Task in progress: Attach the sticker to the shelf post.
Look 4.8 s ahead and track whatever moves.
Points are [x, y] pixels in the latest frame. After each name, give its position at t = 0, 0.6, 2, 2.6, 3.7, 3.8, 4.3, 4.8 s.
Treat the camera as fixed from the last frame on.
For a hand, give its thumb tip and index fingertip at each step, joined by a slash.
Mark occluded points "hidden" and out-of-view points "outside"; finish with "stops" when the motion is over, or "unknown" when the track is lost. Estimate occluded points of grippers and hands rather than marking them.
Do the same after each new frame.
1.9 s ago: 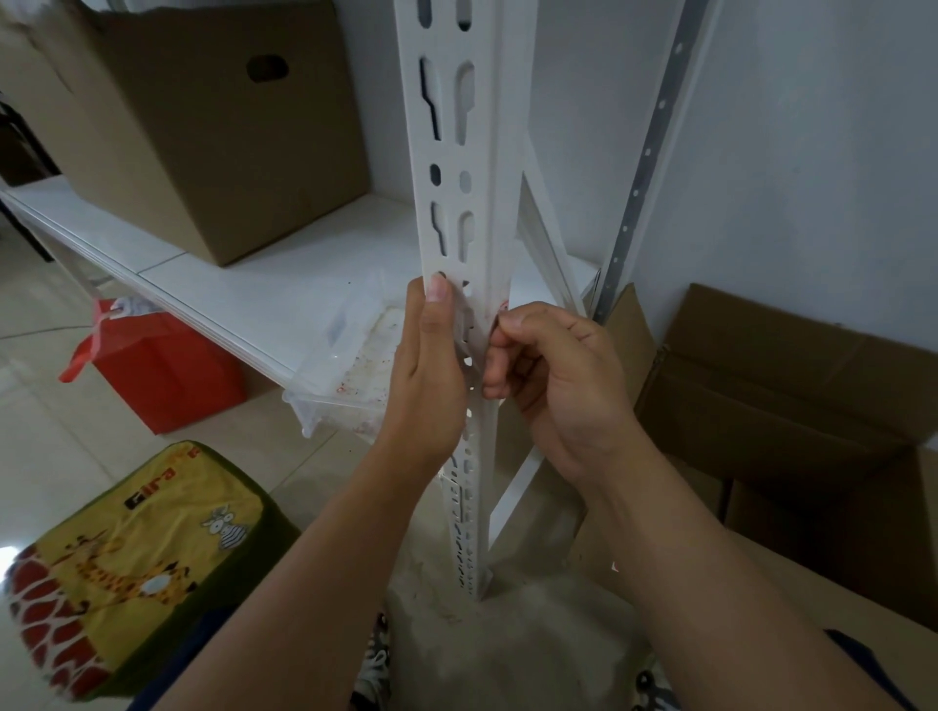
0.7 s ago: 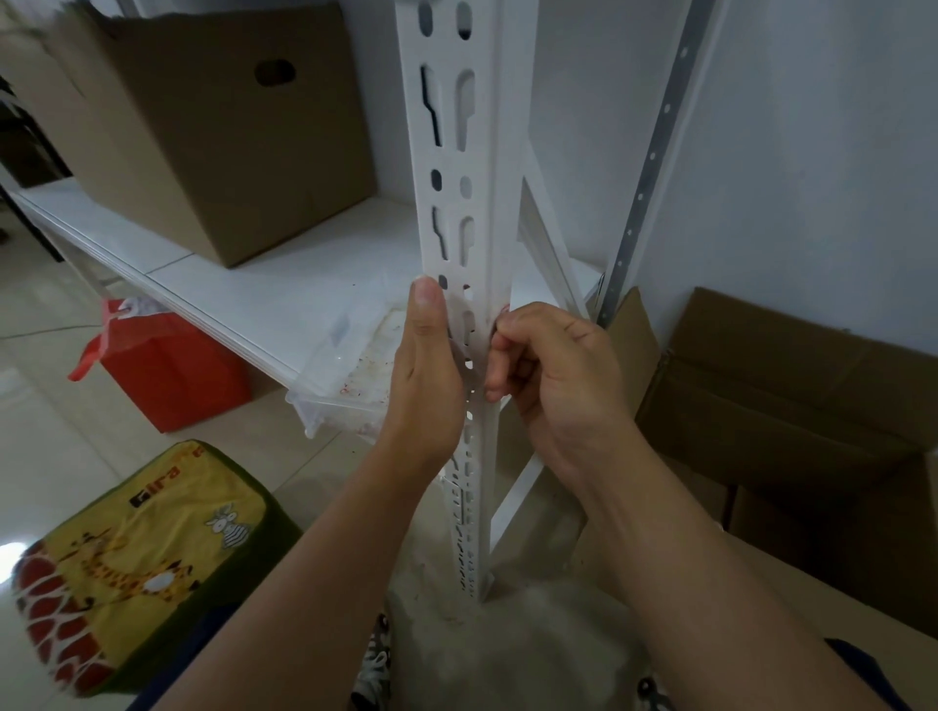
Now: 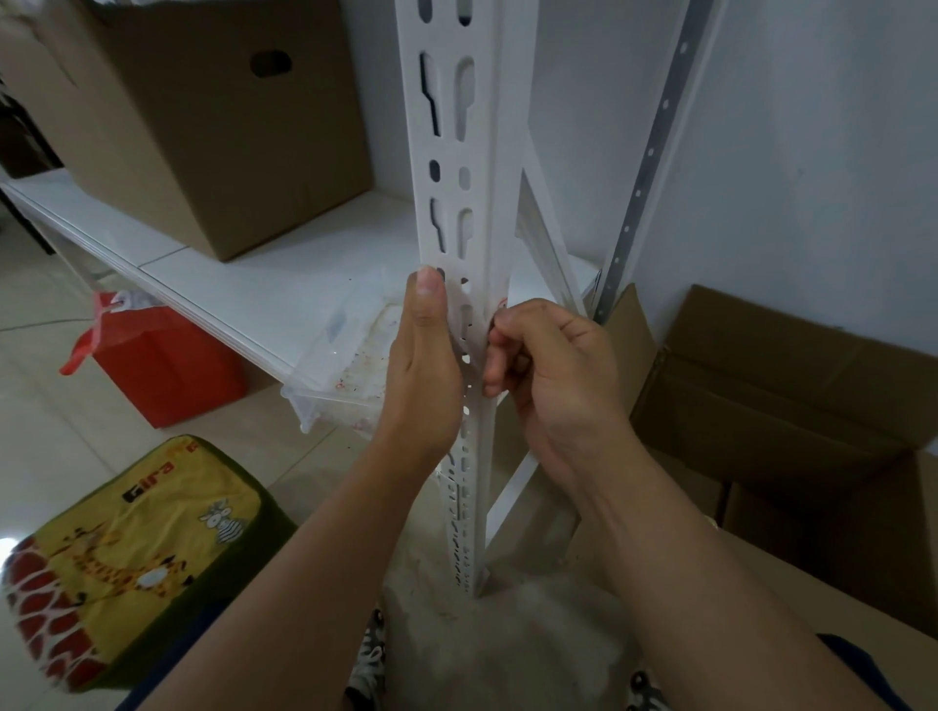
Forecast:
small red and white sticker: [500, 306] [500, 306] [502, 308] [502, 307] [505, 331] [506, 332] [504, 314] [500, 314]
left hand: [425, 260]/[489, 289] [423, 265]/[500, 307] [418, 268]/[486, 279] [417, 273]/[495, 291] [491, 339]/[493, 320] [489, 341]/[491, 321] [500, 339]/[498, 321] [446, 315]/[455, 333]
right hand: [493, 319]/[490, 350] [492, 321]/[489, 353] [494, 331]/[491, 326] [498, 312]/[488, 325] [511, 332]/[499, 348] [514, 334]/[496, 349] [527, 340]/[497, 354] [539, 341]/[503, 358]

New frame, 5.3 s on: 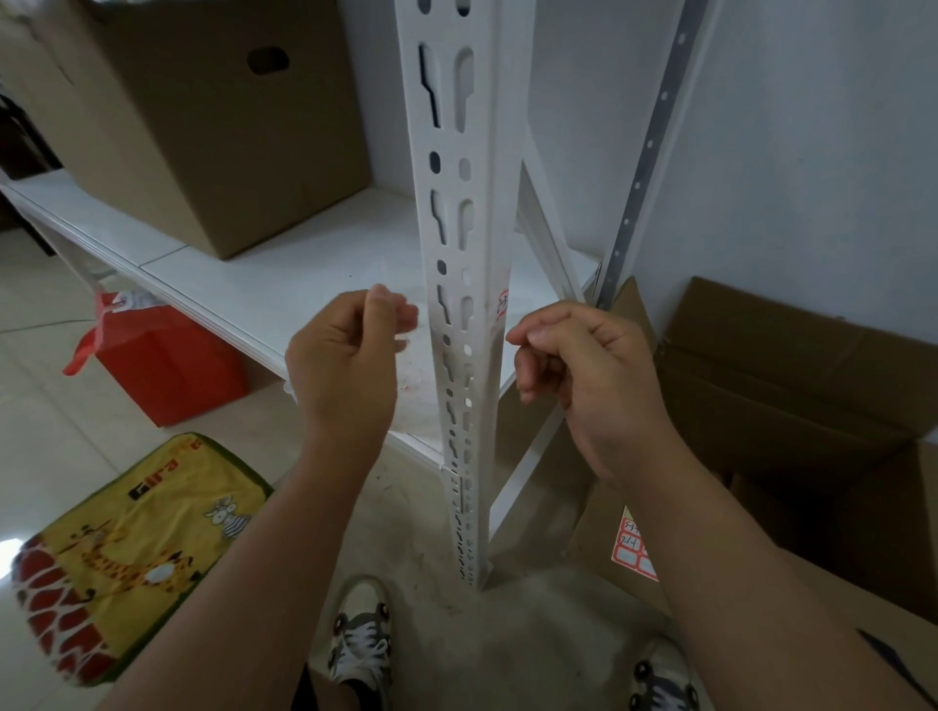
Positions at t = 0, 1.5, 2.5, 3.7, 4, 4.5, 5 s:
left hand: [372, 287]/[410, 297] [411, 255]/[492, 292] [410, 248]/[489, 293] [414, 249]/[487, 295] [420, 248]/[494, 306] [405, 258]/[482, 278] [408, 254]/[489, 287]
right hand: [534, 334]/[506, 345] [501, 302]/[496, 331] [499, 308]/[494, 335] [499, 309]/[498, 331] [496, 310]/[498, 330] [500, 301]/[489, 321] [494, 316]/[482, 338]

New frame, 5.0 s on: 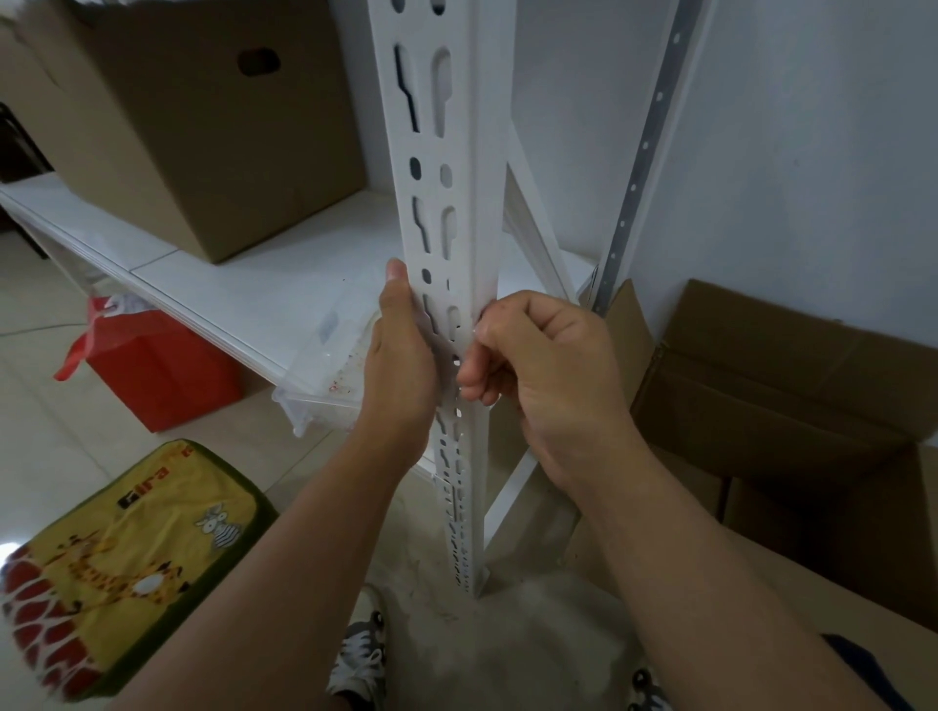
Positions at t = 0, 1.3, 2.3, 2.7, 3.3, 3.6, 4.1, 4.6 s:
left hand: [393, 262]/[478, 295] [427, 318]/[459, 369] [391, 317]/[391, 356] [423, 282]/[470, 334] [426, 279]/[480, 354] [428, 277]/[499, 354] stops
right hand: [481, 325]/[469, 350] [498, 348]/[496, 378] [486, 328]/[482, 350] stops

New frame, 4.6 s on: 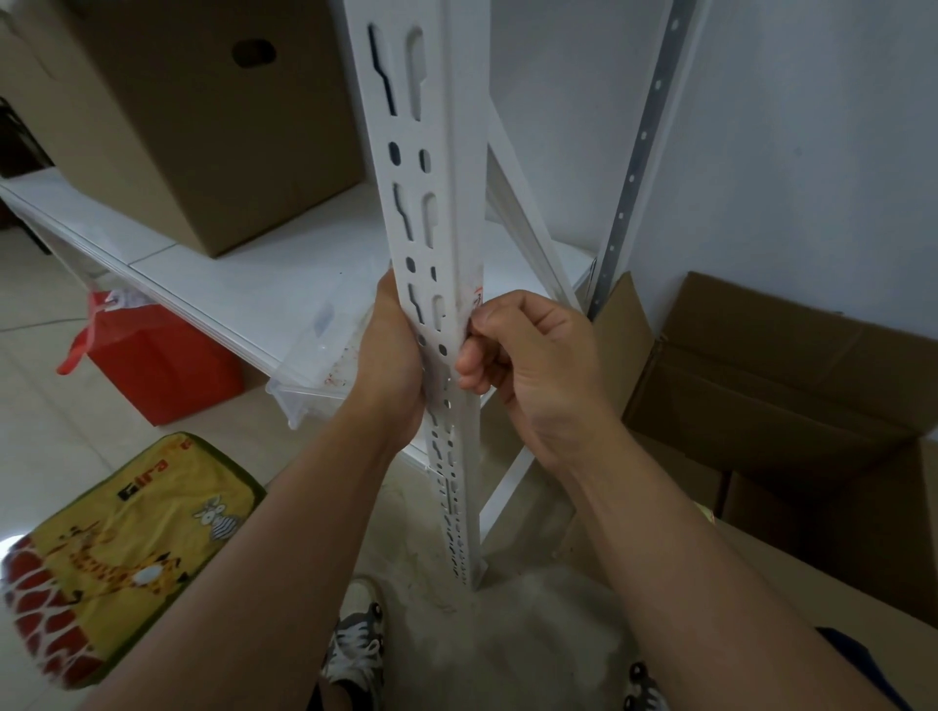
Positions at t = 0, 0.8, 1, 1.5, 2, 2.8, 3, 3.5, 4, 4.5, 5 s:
left hand: [411, 265]/[483, 348] [403, 269]/[471, 343] [405, 265]/[463, 339] [397, 272]/[464, 307] [384, 289]/[428, 301] [453, 307]/[474, 327] [441, 309]/[453, 329] [355, 266]/[374, 337] [383, 309]/[383, 342] [416, 317]/[402, 333] [428, 312]/[456, 345]
right hand: [474, 317]/[465, 339] [480, 319]/[467, 339] [474, 314]/[462, 334] [473, 307]/[466, 325] [493, 322]/[488, 336] [476, 323]/[477, 352] [465, 326]/[478, 346] [499, 305]/[491, 334] [476, 299]/[469, 333] stops

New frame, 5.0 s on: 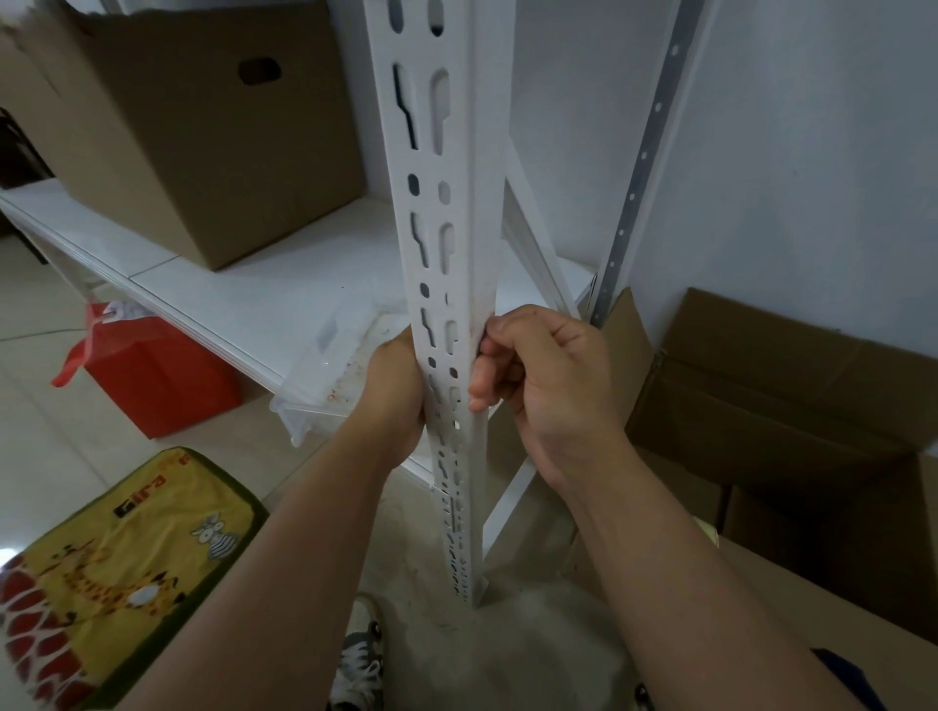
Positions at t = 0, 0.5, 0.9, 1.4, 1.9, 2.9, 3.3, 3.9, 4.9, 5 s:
left hand: [436, 332]/[464, 365] [432, 324]/[467, 359] [433, 327]/[466, 359] [429, 325]/[464, 364] [426, 328]/[462, 362] [438, 336]/[474, 366] [431, 333]/[467, 348] [435, 333]/[474, 342] [427, 328]/[429, 314] [469, 347]/[478, 330]
right hand: [491, 325]/[482, 356] [489, 327]/[483, 359] [491, 322]/[481, 361] [489, 334]/[483, 368] [487, 334]/[481, 363] [494, 340]/[483, 359] [492, 328]/[477, 351] [504, 335]/[480, 355] [514, 362]/[502, 373] [518, 363]/[505, 377]

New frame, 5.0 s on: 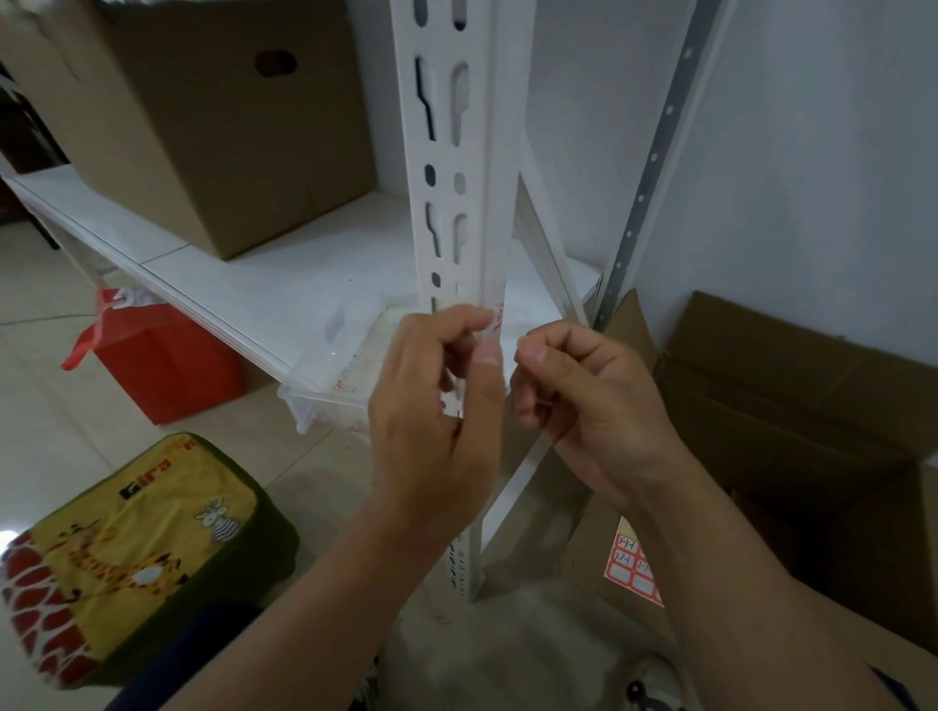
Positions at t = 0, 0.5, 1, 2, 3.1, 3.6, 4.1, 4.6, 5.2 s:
left hand: [478, 336]/[487, 319] [504, 339]/[522, 346] [462, 333]/[490, 368] [396, 352]/[398, 366] [444, 322]/[476, 366] [444, 326]/[478, 364] [445, 323]/[475, 365] [429, 318]/[465, 345] [430, 322]/[469, 341]
right hand: [525, 353]/[512, 367] [519, 357]/[513, 370] [507, 354]/[504, 383] [504, 310]/[488, 351] [504, 310]/[485, 345] [506, 317]/[488, 348] [500, 317]/[493, 331] [507, 312]/[501, 310] [506, 314]/[498, 310]

